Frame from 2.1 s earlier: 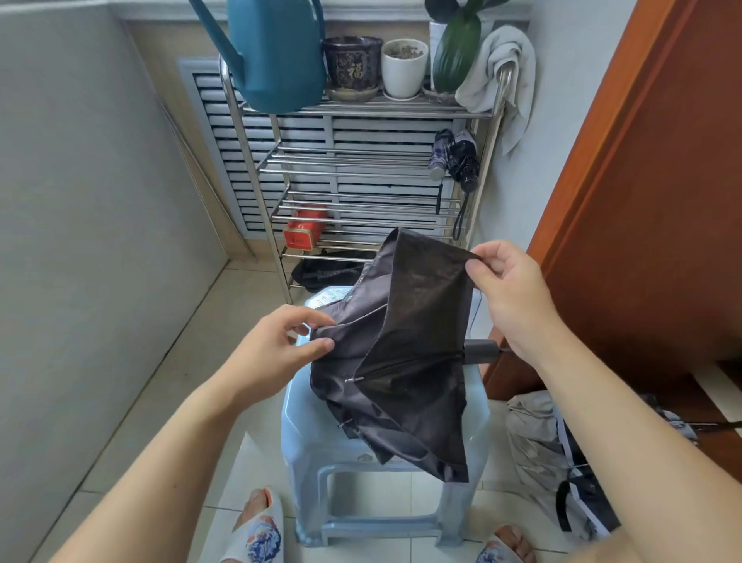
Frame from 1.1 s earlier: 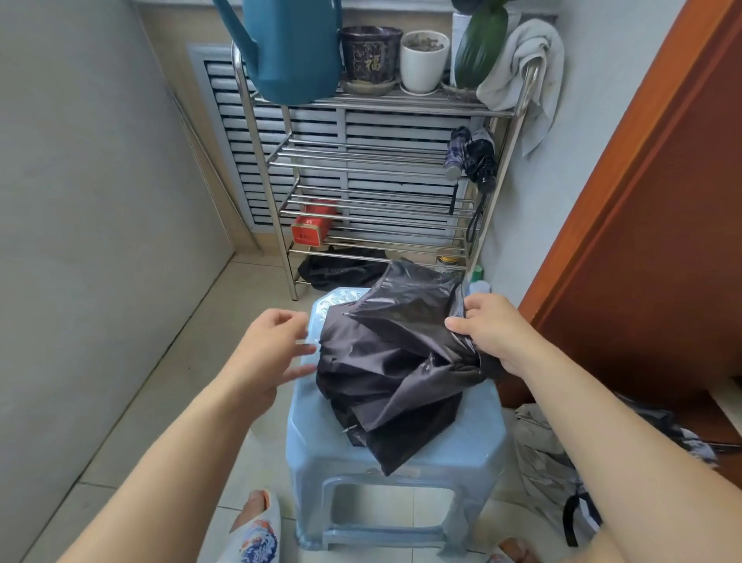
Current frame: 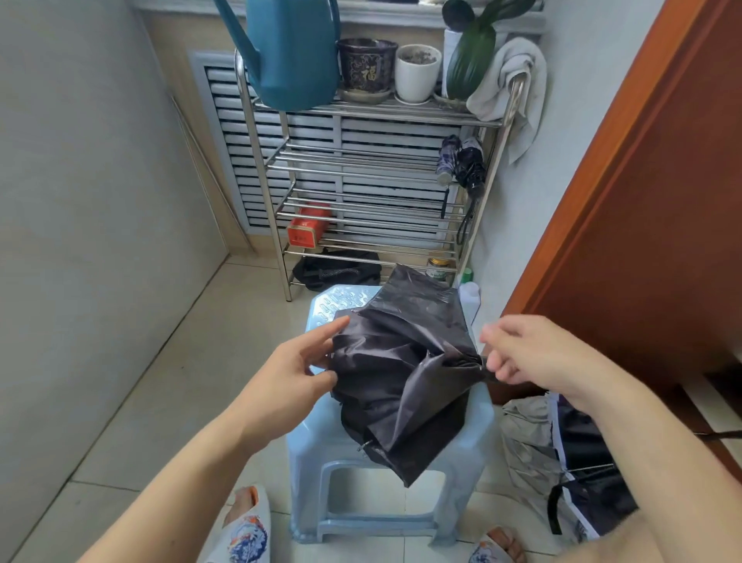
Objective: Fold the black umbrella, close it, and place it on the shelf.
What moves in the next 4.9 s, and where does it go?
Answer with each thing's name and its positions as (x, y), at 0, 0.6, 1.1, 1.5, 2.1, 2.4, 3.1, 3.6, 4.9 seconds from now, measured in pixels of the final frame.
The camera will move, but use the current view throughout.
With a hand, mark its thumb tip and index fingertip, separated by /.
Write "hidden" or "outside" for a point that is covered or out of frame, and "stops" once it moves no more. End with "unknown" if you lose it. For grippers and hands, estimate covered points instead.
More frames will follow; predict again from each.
black folding umbrella: (408, 369) (411, 363) (418, 363) (418, 373) (436, 373) (440, 375) (446, 379) (442, 377) (455, 376)
left hand: (324, 377)/(353, 318) (323, 370)/(344, 334) (343, 358)/(355, 345) (372, 342)/(378, 335) (403, 321)/(399, 302) (438, 313)/(430, 289) (442, 307)/(451, 271) (420, 326)/(461, 320) (438, 334)/(446, 304)
right hand: (481, 327)/(476, 346) (483, 331)/(475, 306) (495, 313)/(490, 300) (478, 359)/(463, 338) (490, 321)/(488, 310) (495, 325)/(487, 313) (526, 310)/(511, 302) (509, 333)/(496, 318) (513, 307)/(503, 302)

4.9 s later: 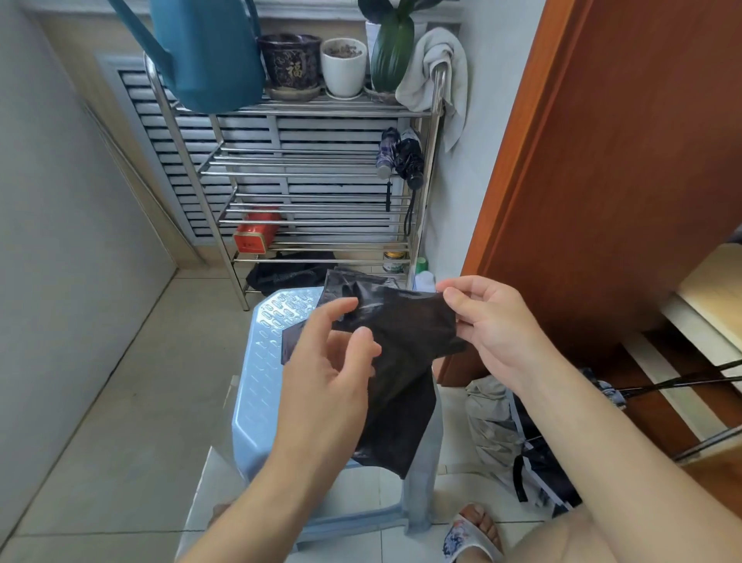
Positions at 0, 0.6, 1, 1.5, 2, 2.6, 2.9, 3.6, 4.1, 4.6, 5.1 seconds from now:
black folding umbrella: (387, 369) (384, 369) (387, 367) (373, 368) (366, 347) (359, 357) (337, 382) (336, 383) (335, 388) (337, 378) (339, 376)
left hand: (361, 330)/(364, 300) (362, 305)/(359, 298) (378, 343)/(378, 355) (294, 357)/(305, 325) (306, 357)/(298, 335) (289, 318)/(276, 345) (242, 310)/(250, 338) (268, 356)/(264, 343) (252, 400)/(259, 372) (263, 396)/(260, 373) (268, 394)/(263, 373)
right hand: (444, 294)/(432, 290) (442, 291)/(431, 287) (448, 320)/(438, 299) (441, 299)/(438, 293) (407, 262)/(405, 256) (396, 308)/(394, 311) (389, 322)/(397, 330) (397, 341)/(376, 344) (385, 275)/(392, 283) (398, 286)/(397, 269) (400, 282)/(402, 264)

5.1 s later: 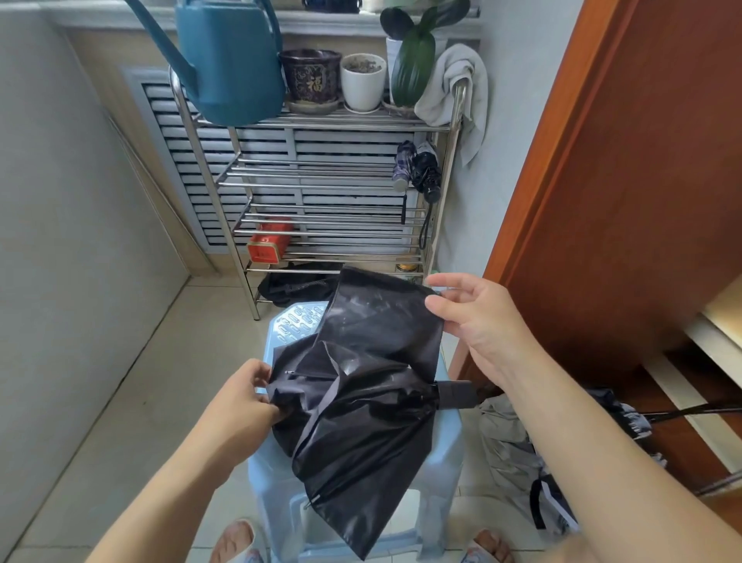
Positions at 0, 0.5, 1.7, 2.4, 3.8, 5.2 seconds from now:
black folding umbrella: (359, 397) (361, 395) (358, 386) (359, 407) (391, 409) (394, 400)
left hand: (286, 413)/(281, 391) (289, 412)/(282, 390) (325, 252)/(328, 251) (280, 382)/(278, 358) (374, 356)/(361, 335) (345, 315)/(339, 276)
right hand: (424, 300)/(425, 282) (435, 292)/(434, 273) (423, 282)/(421, 283) (431, 385)/(415, 365) (439, 314)/(431, 299) (459, 306)/(450, 296)

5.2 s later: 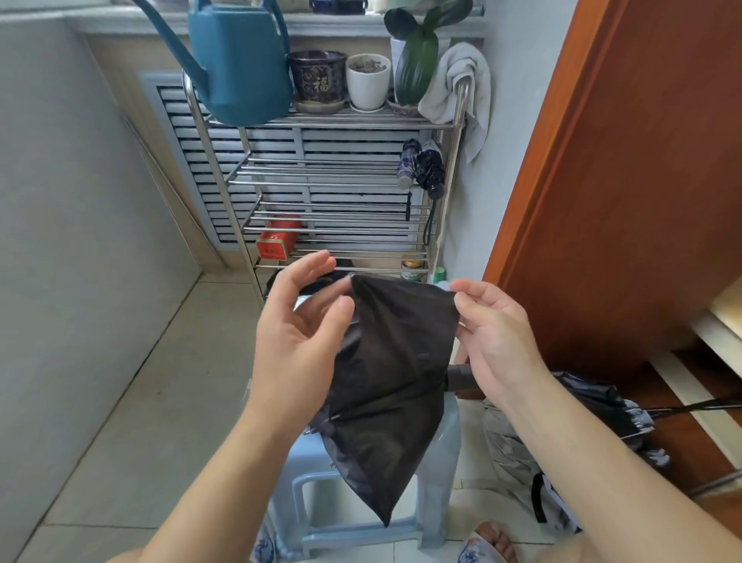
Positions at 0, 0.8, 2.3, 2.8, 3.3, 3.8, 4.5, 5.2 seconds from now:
black folding umbrella: (388, 383) (370, 371) (374, 366) (374, 366) (373, 369) (371, 365) (372, 367) (371, 357)
left hand: (341, 301)/(335, 264) (287, 340)/(290, 343) (306, 335)/(308, 312) (275, 315)/(294, 304) (293, 333)/(299, 339) (298, 333)/(299, 344) (296, 331)/(300, 342) (300, 352)/(303, 352)
right hand: (455, 297)/(446, 286) (413, 282)/(409, 281) (437, 286)/(430, 276) (437, 286)/(429, 276) (435, 285)/(428, 276) (415, 285)/(413, 292) (407, 292)/(407, 301) (431, 276)/(423, 288)

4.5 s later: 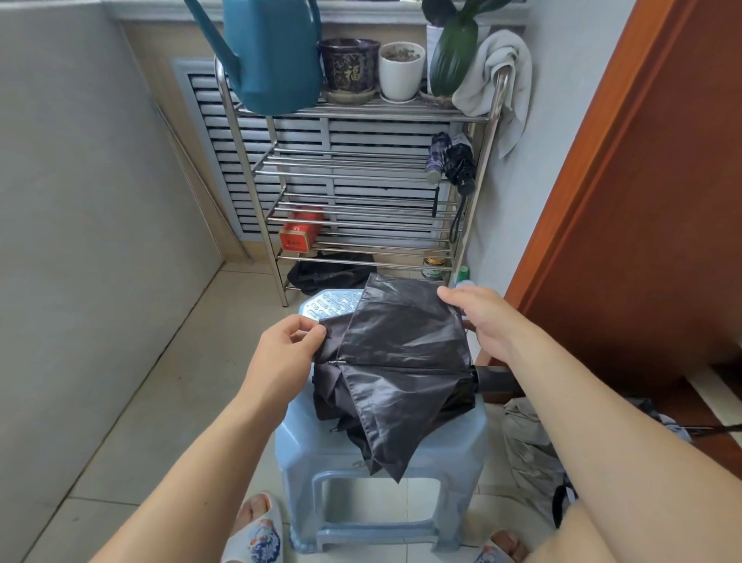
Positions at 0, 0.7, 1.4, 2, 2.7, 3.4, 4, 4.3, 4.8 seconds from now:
black folding umbrella: (398, 367) (398, 356) (399, 356) (402, 352) (405, 360) (412, 363) (411, 364) (412, 366) (415, 375)
left hand: (322, 326)/(326, 337) (327, 347)/(330, 347) (326, 350)/(332, 352) (326, 349)/(332, 353) (374, 323)/(360, 281) (367, 314)/(375, 302) (367, 315)/(378, 304) (368, 315)/(379, 305) (375, 317)/(385, 306)
right hand: (436, 290)/(435, 299) (462, 275)/(452, 287) (444, 283)/(459, 271) (481, 255)/(459, 270) (459, 337)/(448, 290) (461, 320)/(466, 278) (465, 322)/(471, 290) (463, 316)/(460, 290) (472, 314)/(480, 293)

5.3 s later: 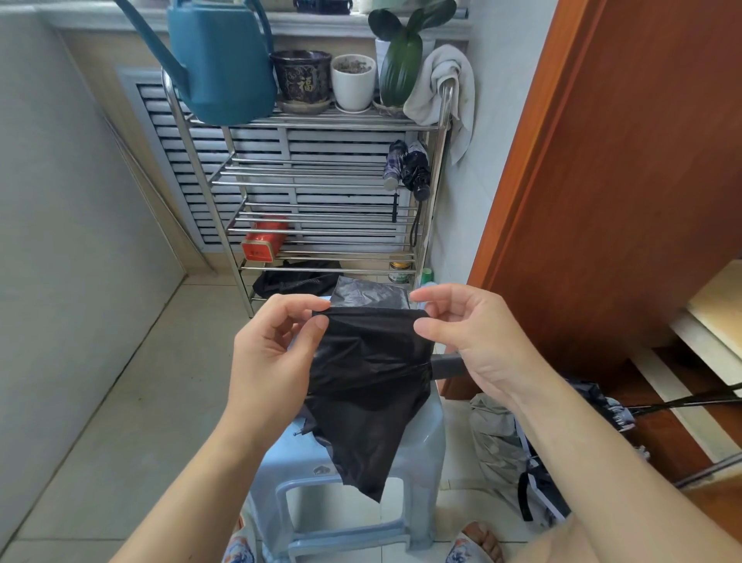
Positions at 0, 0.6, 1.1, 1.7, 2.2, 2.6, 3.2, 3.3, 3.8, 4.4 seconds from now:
black folding umbrella: (366, 377) (366, 380) (368, 379) (367, 379) (367, 380) (366, 377) (367, 379) (367, 379) (366, 378) (354, 361)
left hand: (320, 321)/(328, 312) (322, 319)/(330, 310) (327, 322)/(336, 311) (318, 320)/(330, 318) (319, 313)/(328, 310) (317, 310)/(320, 303) (320, 310)/(323, 304) (320, 310)/(323, 303) (318, 307)/(323, 301) (264, 355)/(279, 338)
right hand: (412, 329)/(409, 299) (415, 324)/(409, 279) (425, 300)/(418, 279) (439, 322)/(420, 287) (416, 319)/(415, 287) (423, 319)/(421, 290) (419, 309)/(414, 288) (416, 309)/(409, 300) (425, 338)/(405, 299) (407, 293)/(406, 287)

